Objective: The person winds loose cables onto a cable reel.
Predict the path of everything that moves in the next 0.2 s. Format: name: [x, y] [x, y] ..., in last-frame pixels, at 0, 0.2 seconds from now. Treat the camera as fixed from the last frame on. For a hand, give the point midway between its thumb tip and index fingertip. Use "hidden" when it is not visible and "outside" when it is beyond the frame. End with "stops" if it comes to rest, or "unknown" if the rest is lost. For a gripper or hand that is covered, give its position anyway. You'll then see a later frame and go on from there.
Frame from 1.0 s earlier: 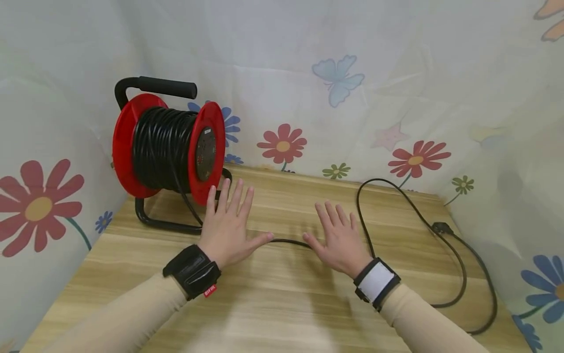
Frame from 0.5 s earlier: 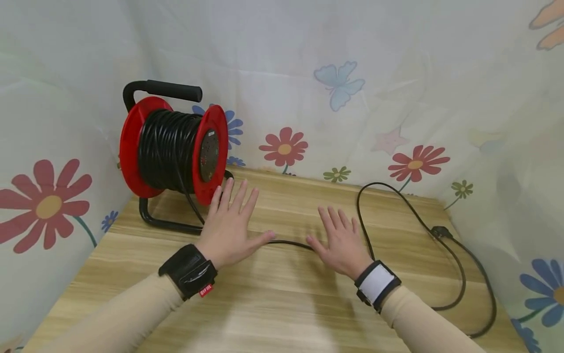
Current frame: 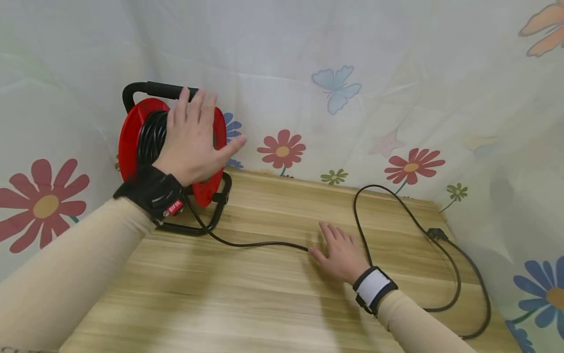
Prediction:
left hand: [234, 120] [222, 97]

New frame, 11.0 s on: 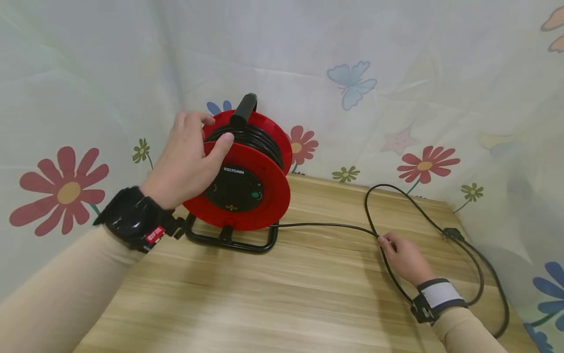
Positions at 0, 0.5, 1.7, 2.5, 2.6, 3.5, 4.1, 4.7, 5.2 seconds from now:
left hand: [230, 132] [230, 213] [237, 238] [222, 234] [220, 234] [206, 224] [197, 216] [188, 209] [188, 206]
right hand: [381, 239] [380, 238] [390, 244] [380, 244] [379, 245] [367, 243] [359, 242] [351, 245] [350, 247]

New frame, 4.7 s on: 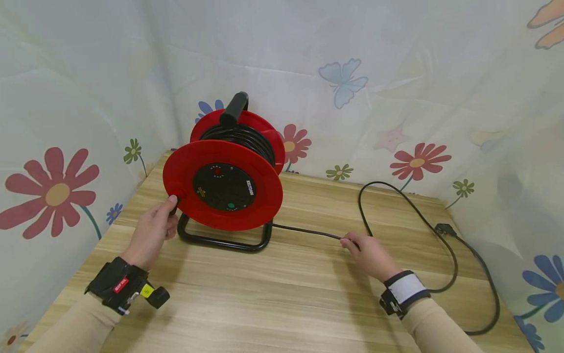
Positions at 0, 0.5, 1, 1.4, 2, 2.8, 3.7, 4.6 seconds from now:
left hand: [180, 209] [180, 206] [179, 203] [176, 198] [177, 184] [184, 173] [196, 169] [211, 164]
right hand: [344, 242] [343, 244] [357, 247] [350, 246] [339, 245] [329, 244] [315, 244] [305, 242]

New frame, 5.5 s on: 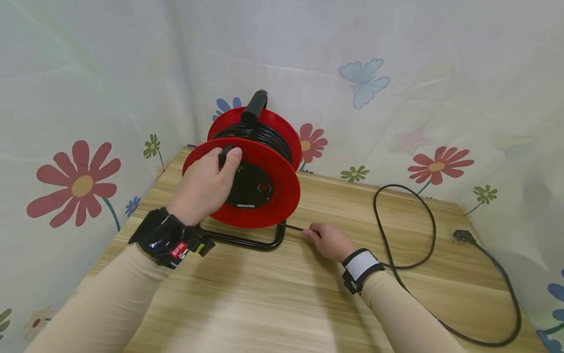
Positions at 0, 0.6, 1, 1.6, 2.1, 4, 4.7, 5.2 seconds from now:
black power cable with plug: [393, 267] [392, 264] [391, 262] [391, 259] [390, 250] [392, 255] stops
left hand: [244, 162] [270, 173] [273, 175] [284, 181] [290, 188] [293, 187] [294, 190] [295, 194]
right hand: [310, 235] [302, 232] [299, 231] [292, 230] [336, 238] [402, 245] [399, 245] [396, 245]

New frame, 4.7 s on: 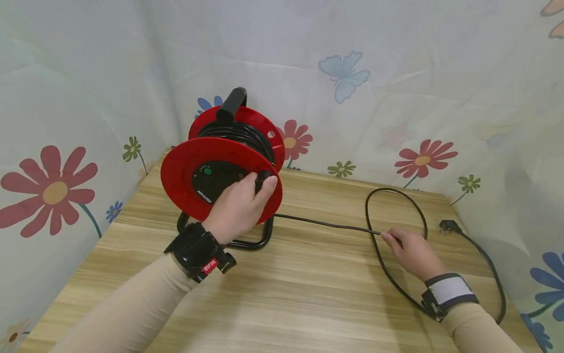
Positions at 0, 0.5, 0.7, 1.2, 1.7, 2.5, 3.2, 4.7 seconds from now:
left hand: [275, 188] [277, 192] [277, 194] [279, 200] [280, 207] [280, 214] [276, 223] [268, 230]
right hand: [385, 239] [382, 239] [382, 239] [377, 238] [373, 237] [364, 235] [354, 235] [341, 234]

